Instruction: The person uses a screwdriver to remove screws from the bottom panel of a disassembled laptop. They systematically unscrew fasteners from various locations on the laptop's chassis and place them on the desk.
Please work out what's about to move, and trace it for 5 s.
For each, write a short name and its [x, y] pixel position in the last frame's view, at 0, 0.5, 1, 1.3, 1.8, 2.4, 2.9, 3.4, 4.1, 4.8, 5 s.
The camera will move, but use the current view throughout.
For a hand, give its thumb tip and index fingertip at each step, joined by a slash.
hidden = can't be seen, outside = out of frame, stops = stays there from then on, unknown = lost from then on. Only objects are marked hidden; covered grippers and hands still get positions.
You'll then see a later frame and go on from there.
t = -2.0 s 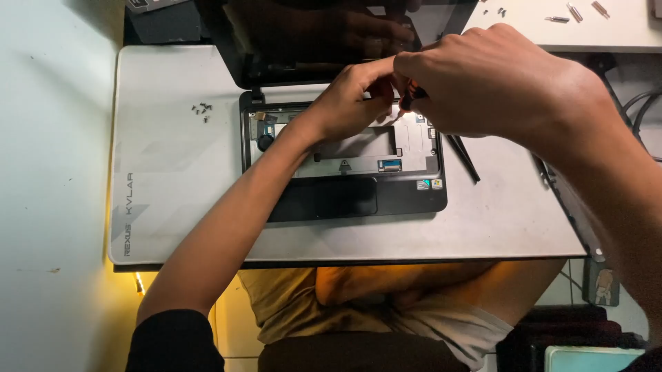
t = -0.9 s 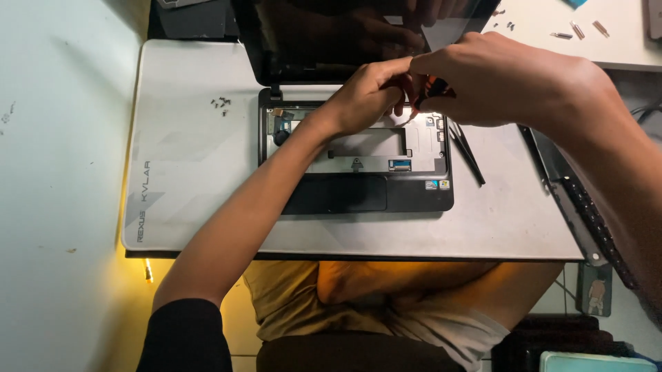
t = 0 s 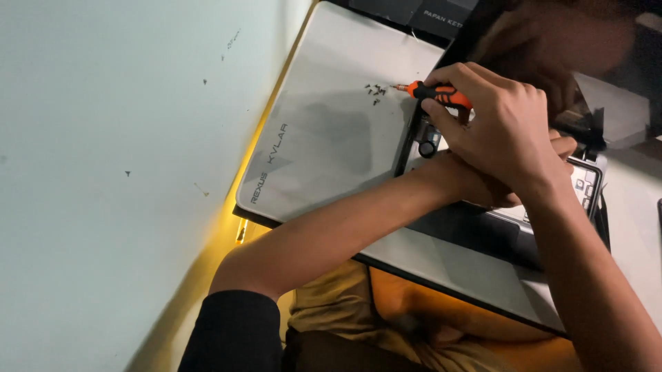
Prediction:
orange and black screwdriver: [437, 94] [517, 96] [648, 151] [634, 160] [634, 165] [637, 171] [632, 172] [619, 179] [576, 145] [479, 89] [478, 88]
left hand: [524, 187]/[552, 160] [547, 184]/[574, 152] [578, 161]/[565, 141] [568, 150]/[561, 144] [572, 146]/[562, 147] [557, 156]/[563, 153] [548, 156]/[562, 151] [529, 163]/[547, 160] [460, 115]/[457, 120] [416, 167]/[415, 130] [417, 168]/[415, 132]
right hand: [432, 103]/[430, 82] [509, 100]/[515, 83] [638, 155]/[654, 141] [622, 165]/[635, 150] [622, 169]/[637, 158] [628, 175]/[638, 163] [626, 176]/[632, 165] [622, 176]/[614, 183] [553, 150]/[588, 134] [458, 91]/[478, 80] [458, 89]/[477, 80]

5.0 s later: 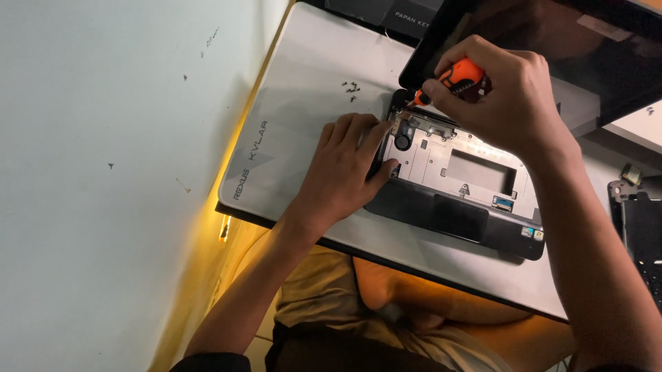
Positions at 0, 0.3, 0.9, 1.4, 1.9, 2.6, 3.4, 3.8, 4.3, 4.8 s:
orange and black screwdriver: [447, 83] [442, 83] [444, 79] [489, 94] [476, 101] [457, 126] [454, 116] [455, 116] [452, 117] [452, 96]
left hand: [395, 160]/[391, 126] [394, 159]/[391, 124] [395, 158]/[392, 125] [422, 119]/[401, 107] [415, 117]/[409, 113] [408, 117]/[402, 120] [411, 125]/[398, 105] [410, 124]/[397, 113] [413, 120]/[399, 113] [408, 124]/[399, 107]
right hand: [429, 84]/[445, 75] [427, 84]/[439, 75] [426, 82]/[441, 68] [499, 84]/[505, 87] [477, 92]/[489, 95] [456, 114]/[456, 113] [450, 111]/[456, 106] [449, 112]/[456, 105] [441, 113]/[452, 105] [431, 92]/[460, 85]

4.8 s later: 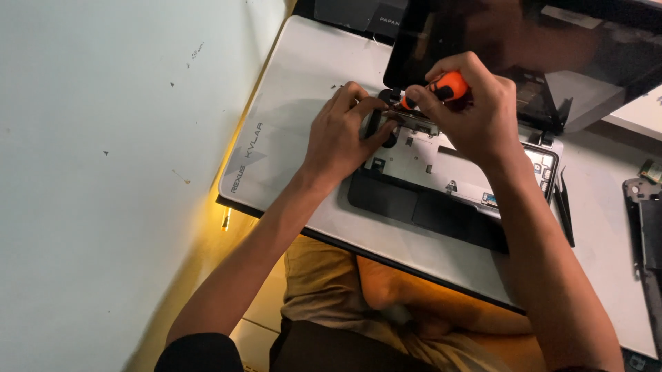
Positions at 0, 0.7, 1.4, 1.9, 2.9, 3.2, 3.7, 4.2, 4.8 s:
orange and black screwdriver: [429, 93] [416, 77] [416, 79] [415, 80] [408, 81] [399, 74] [400, 72] [399, 76] [401, 70]
left hand: [393, 122]/[383, 106] [393, 124]/[383, 108] [392, 122]/[382, 106] [392, 122]/[382, 107] [397, 122]/[378, 101] [407, 126]/[380, 102] [399, 105]/[393, 87] [401, 102]/[389, 95] [406, 99]/[389, 84]
right hand: [409, 90]/[436, 82] [397, 69]/[413, 68] [395, 72]/[411, 70] [393, 74]/[411, 72] [402, 59]/[439, 79] [384, 59]/[418, 62] [366, 57]/[436, 72] [371, 71]/[409, 51] [379, 54]/[439, 66]

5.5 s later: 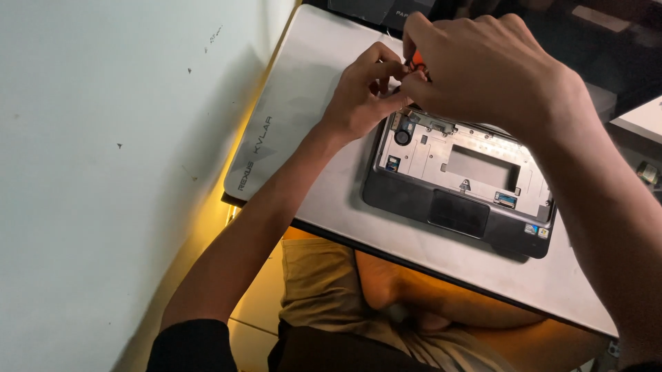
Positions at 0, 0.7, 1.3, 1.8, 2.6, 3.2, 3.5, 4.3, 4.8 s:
orange and black screwdriver: [418, 66] [434, 63] [433, 109] [421, 117] [418, 137] [423, 122] [428, 116] [503, 83] [495, 86]
left hand: [415, 93]/[409, 87] [397, 87]/[416, 72] [406, 86]/[416, 99] [404, 88]/[414, 102] [403, 88]/[413, 103] [404, 88]/[414, 102] [405, 85]/[414, 102] [415, 113]/[431, 111] [434, 124]/[435, 121]
right hand: [414, 72]/[433, 61] [420, 56]/[485, 66] [442, 119]/[430, 103] [431, 127]/[423, 111] [427, 151]/[427, 133] [430, 130]/[431, 110] [440, 115]/[437, 108] [532, 75]/[512, 70] [520, 75]/[505, 78]

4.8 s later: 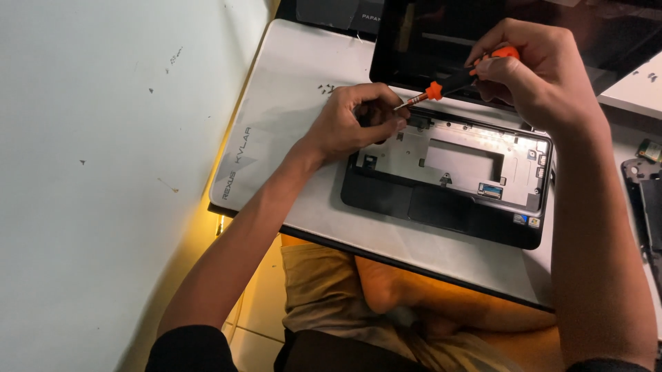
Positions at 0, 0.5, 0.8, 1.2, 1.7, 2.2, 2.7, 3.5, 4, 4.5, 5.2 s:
orange and black screwdriver: [460, 79] [461, 78] [457, 85] [443, 102] [397, 116] [381, 117] [381, 117] [375, 117] [366, 110] [363, 124] [367, 111]
left hand: [403, 123]/[404, 120] [405, 115]/[403, 120] [405, 121]/[398, 125] [407, 126]/[398, 124] [384, 110]/[386, 122] [373, 113]/[387, 122] [373, 112]/[388, 123] [361, 95]/[372, 112] [333, 91]/[352, 112] [382, 166]/[367, 128] [358, 141]/[371, 128]
right hand: [483, 65]/[470, 69] [481, 68]/[471, 70] [471, 83]/[463, 76] [448, 110]/[445, 84] [390, 124]/[391, 108] [375, 123]/[382, 113] [376, 123]/[384, 115] [368, 122]/[372, 105] [353, 98]/[379, 87] [338, 115]/[387, 106] [357, 125]/[398, 96]

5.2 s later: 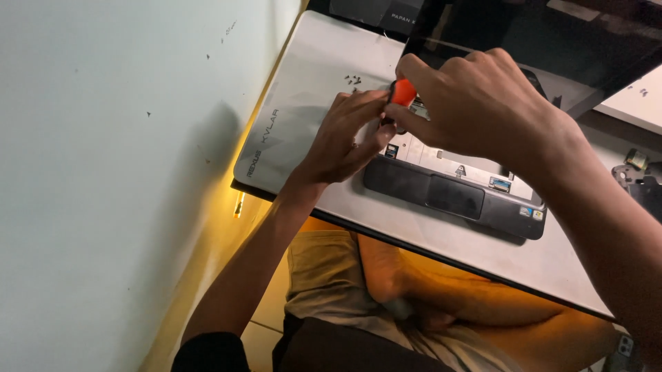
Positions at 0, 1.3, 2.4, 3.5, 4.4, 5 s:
orange and black screwdriver: [399, 99] [396, 107] [401, 115] [394, 113] [381, 121] [406, 72]
left hand: [389, 126]/[400, 117] [395, 133]/[394, 118] [395, 141]/[392, 122] [347, 113]/[369, 109] [334, 96]/[334, 95] [334, 94]/[329, 85]
right hand: [390, 111]/[429, 87] [359, 108]/[433, 106] [380, 128]/[408, 94] [388, 129]/[406, 114] [387, 123]/[420, 123] [394, 75]/[410, 65]

